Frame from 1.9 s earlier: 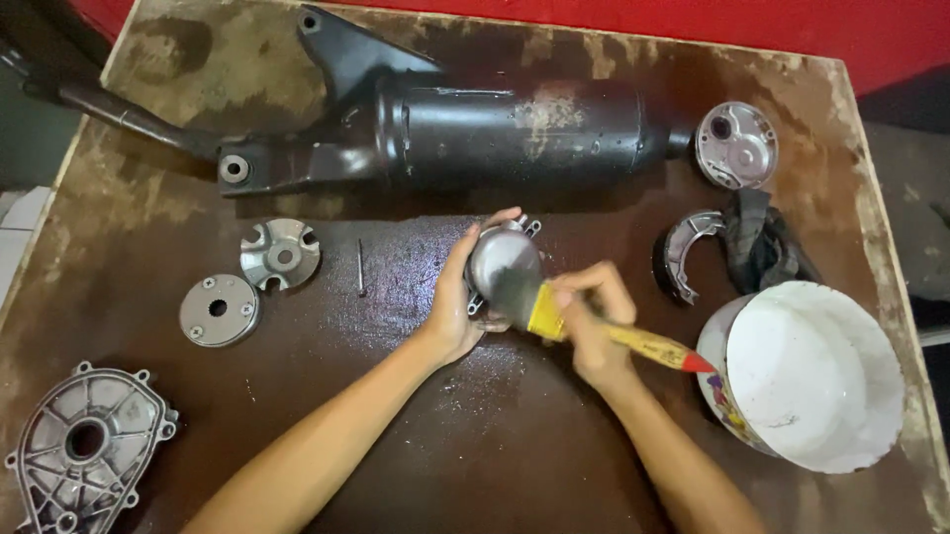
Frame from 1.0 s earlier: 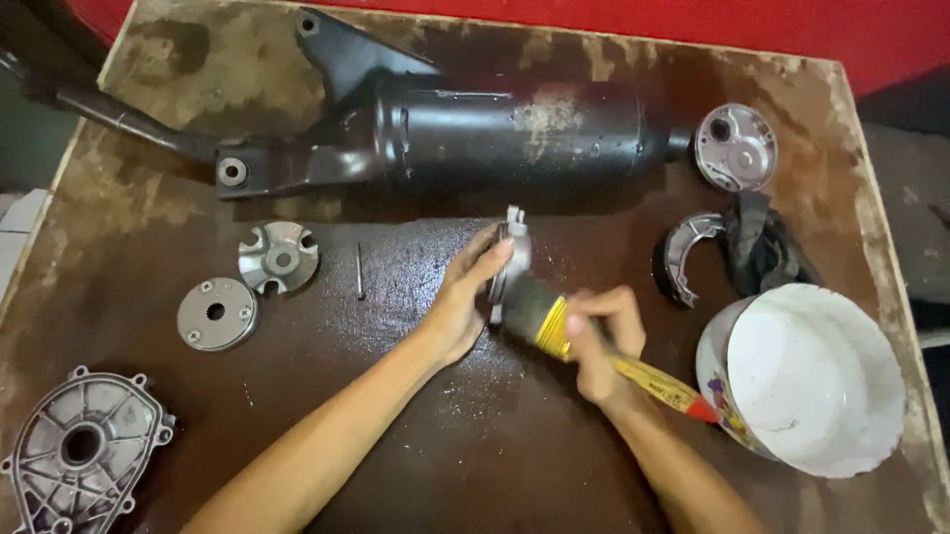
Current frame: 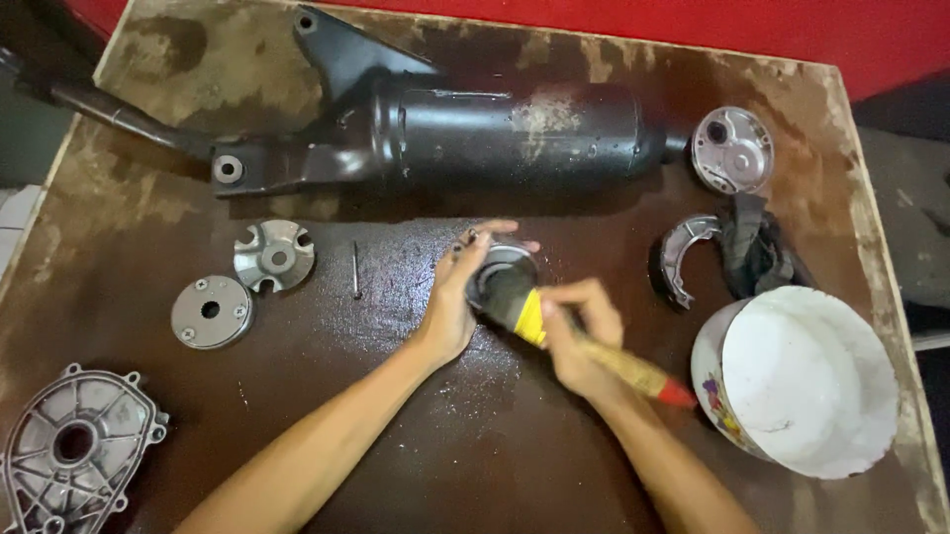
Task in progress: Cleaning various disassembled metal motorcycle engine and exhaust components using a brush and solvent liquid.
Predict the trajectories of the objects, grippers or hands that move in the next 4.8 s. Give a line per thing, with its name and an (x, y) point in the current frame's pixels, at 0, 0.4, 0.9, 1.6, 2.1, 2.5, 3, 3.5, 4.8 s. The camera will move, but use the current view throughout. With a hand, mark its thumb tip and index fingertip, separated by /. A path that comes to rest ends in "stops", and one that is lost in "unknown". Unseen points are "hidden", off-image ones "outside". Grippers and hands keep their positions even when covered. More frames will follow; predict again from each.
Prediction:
yellow paintbrush with red tip: (579, 343) (571, 332) (577, 327) (577, 355) (577, 353) (588, 326) (591, 325) (575, 343) (591, 342)
round metal cap with two mounting ears: (500, 277) (511, 261) (509, 268) (491, 263) (492, 268) (498, 273) (496, 275) (498, 275) (506, 284)
left hand: (483, 237)/(514, 225) (488, 237)/(505, 210) (488, 238)/(493, 196) (436, 221)/(495, 230) (448, 216)/(503, 231) (462, 224)/(507, 233) (464, 225)/(510, 238) (459, 222)/(509, 238) (472, 233)/(519, 246)
right hand: (550, 305)/(552, 302) (551, 290)/(557, 292) (558, 291)/(566, 281) (547, 320)/(550, 314) (534, 323)/(536, 316) (568, 284)/(571, 278) (566, 280)/(567, 277) (546, 305)/(541, 302) (557, 309)/(538, 300)

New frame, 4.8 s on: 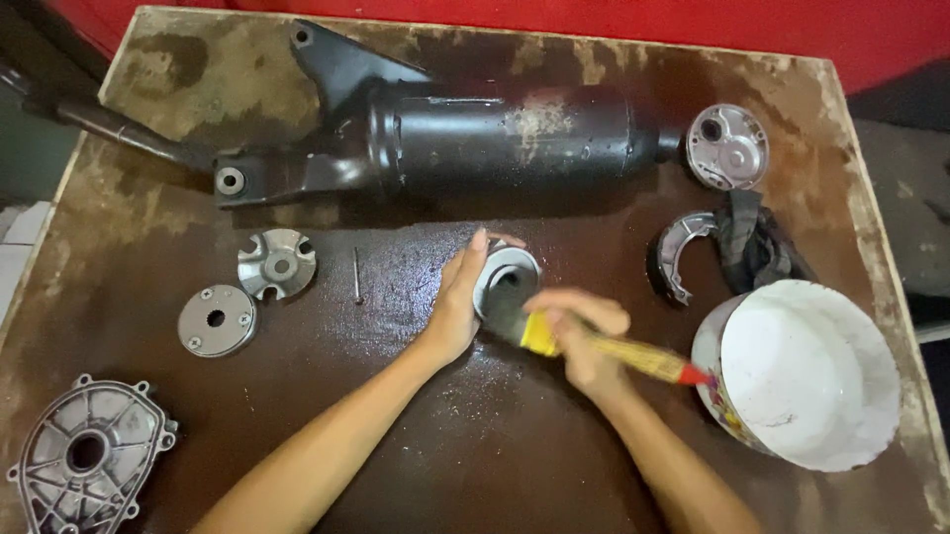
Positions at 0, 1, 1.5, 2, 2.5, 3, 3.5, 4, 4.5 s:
yellow paintbrush with red tip: (591, 343) (582, 337) (590, 326) (609, 313) (615, 308) (593, 336) (588, 336) (583, 321) (603, 303)
round metal cap with two mounting ears: (506, 285) (508, 278) (506, 279) (493, 267) (495, 274) (497, 273) (503, 281) stops
left hand: (473, 235)/(519, 247) (478, 230)/(519, 244) (475, 230)/(518, 244) (446, 223)/(502, 233) (456, 226)/(509, 238) (459, 222)/(509, 236) (469, 230)/(510, 243) (472, 231)/(515, 246) (471, 228)/(526, 251)
right hand: (557, 310)/(538, 301) (555, 305)/(538, 297) (566, 292)/(550, 286) (572, 274)/(597, 252) (583, 270)/(593, 274) (561, 301)/(568, 300) (538, 304)/(546, 300) (528, 301)/(530, 294) (552, 278)/(553, 272)

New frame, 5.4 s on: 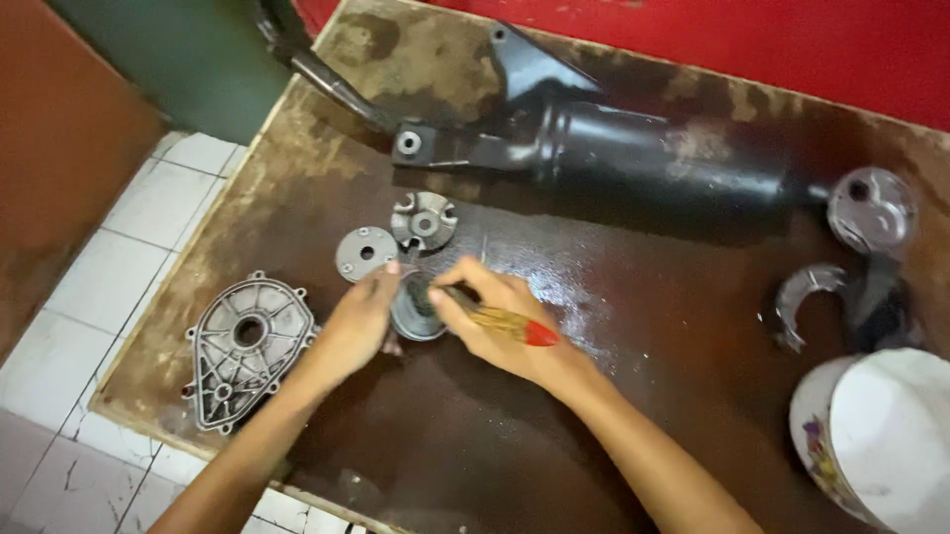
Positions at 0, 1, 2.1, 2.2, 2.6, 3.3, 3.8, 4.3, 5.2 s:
yellow paintbrush with red tip: (482, 314) outside (934, 394) (905, 379) (756, 295) (722, 311) (723, 345) (723, 345) (776, 329)
round metal cap with two mounting ears: (420, 307) (448, 310) stops
round aluminium gear housing with offset hole: (871, 211) (914, 320) (723, 241) (673, 249) (646, 277) (642, 290) (640, 286) (640, 291) (660, 306)
left hand: (394, 266)/(412, 279) (881, 339)/(837, 307) (721, 202)/(759, 203) (639, 190)/(724, 213) (627, 230)/(673, 218) (615, 242)/(665, 234) (610, 237)/(663, 229) (606, 245)/(659, 236) (630, 255)/(684, 253)
right hand: (434, 300)/(444, 288) outside (897, 369)/(898, 372) (853, 369)/(855, 368) (707, 267)/(706, 263) (649, 304)/(649, 281) (666, 322)/(660, 313) (671, 316)/(666, 304) (732, 277)/(736, 259)

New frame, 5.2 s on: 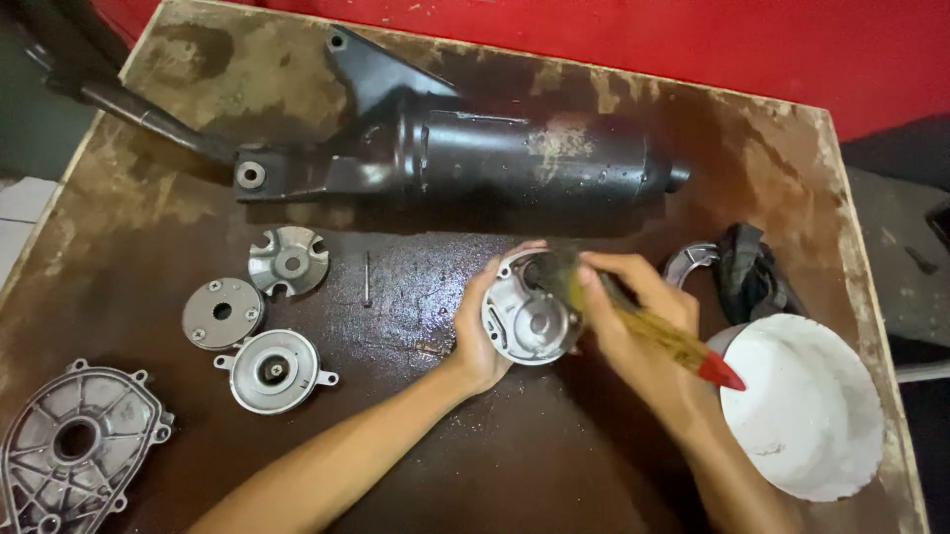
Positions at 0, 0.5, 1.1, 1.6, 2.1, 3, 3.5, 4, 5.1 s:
yellow paintbrush with red tip: (631, 317) (617, 327) (610, 332) (611, 331) (604, 342) (602, 348) (599, 351) (607, 353) (633, 329)
round aluminium gear housing with offset hole: (533, 307) (523, 298) (515, 294) (519, 296) (521, 298) (531, 309) (515, 292) stops
left hand: (491, 261)/(546, 248) (480, 253)/(536, 237) (465, 257)/(522, 233) (469, 256)/(526, 233) (470, 258)/(528, 238) (485, 266)/(539, 249) (463, 255)/(522, 233) (470, 257)/(530, 238) (465, 260)/(518, 237)
right hand: (583, 272)/(586, 251) (574, 279)/(580, 257) (543, 330)/(533, 321) (543, 333)/(532, 321) (534, 335)/(524, 320) (558, 298)/(559, 274) (559, 306)/(560, 288) (556, 316)/(550, 309) (582, 294)/(577, 280)

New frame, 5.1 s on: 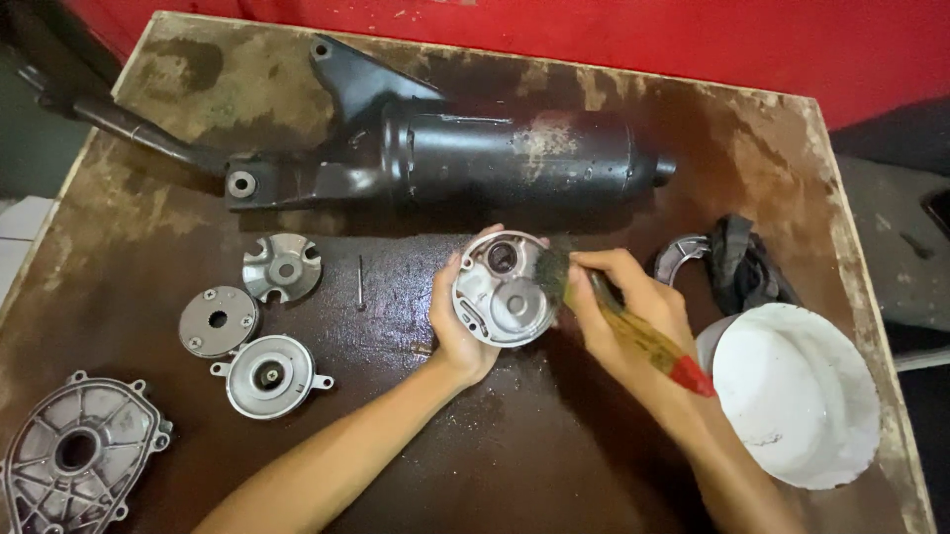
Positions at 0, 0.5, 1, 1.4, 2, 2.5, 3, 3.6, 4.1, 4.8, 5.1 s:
yellow paintbrush with red tip: (617, 319) (616, 316) (614, 310) (599, 336) (613, 327) (610, 329) (608, 329) (602, 344) (604, 338) (611, 328) (613, 329)
round aluminium gear housing with offset hole: (506, 288) (509, 292) (512, 293) (515, 302) (524, 308) (527, 304) (513, 292) stops
left hand: (451, 258)/(504, 233) (456, 259)/(509, 236) (462, 256)/(515, 233) (467, 259)/(523, 242) (480, 263)/(537, 250) (480, 258)/(540, 246) (459, 253)/(520, 232) (455, 255)/(517, 234) (461, 256)/(518, 232) (456, 255)/(515, 229) (465, 258)/(522, 237)
right hand: (566, 287)/(562, 273) (565, 281)/(559, 271) (555, 287)/(552, 277) (541, 306)/(537, 294) (551, 295)/(550, 285) (540, 316)/(536, 308) (548, 311)/(547, 301) (553, 301)/(555, 292) (554, 307)/(554, 296) (571, 274)/(576, 262) (563, 291)/(562, 283)

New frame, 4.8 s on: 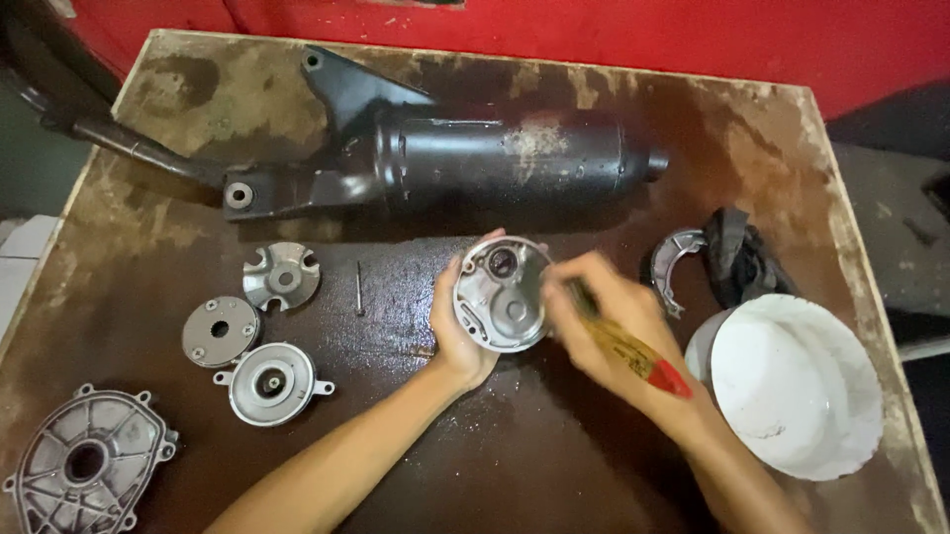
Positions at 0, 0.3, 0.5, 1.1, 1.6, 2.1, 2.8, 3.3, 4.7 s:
yellow paintbrush with red tip: (603, 328) (605, 329) (606, 323) (594, 339) (589, 350) (587, 354) (595, 355) (593, 349) (609, 322)
round aluminium gear housing with offset hole: (506, 294) (510, 299) (511, 299) (522, 310) (524, 312) (512, 302) stops
left hand: (450, 260)/(508, 233) (458, 262)/(515, 240) (459, 262)/(515, 239) (470, 267)/(533, 250) (472, 269)/(535, 254) (458, 265)/(512, 245) stops
right hand: (562, 275)/(567, 264) (555, 292)/(554, 285) (573, 269)/(574, 259) (528, 318)/(521, 308) (524, 329)/(518, 319) (524, 348)/(520, 345) (543, 312)/(541, 309) (546, 309)/(544, 300) (549, 305)/(545, 290)

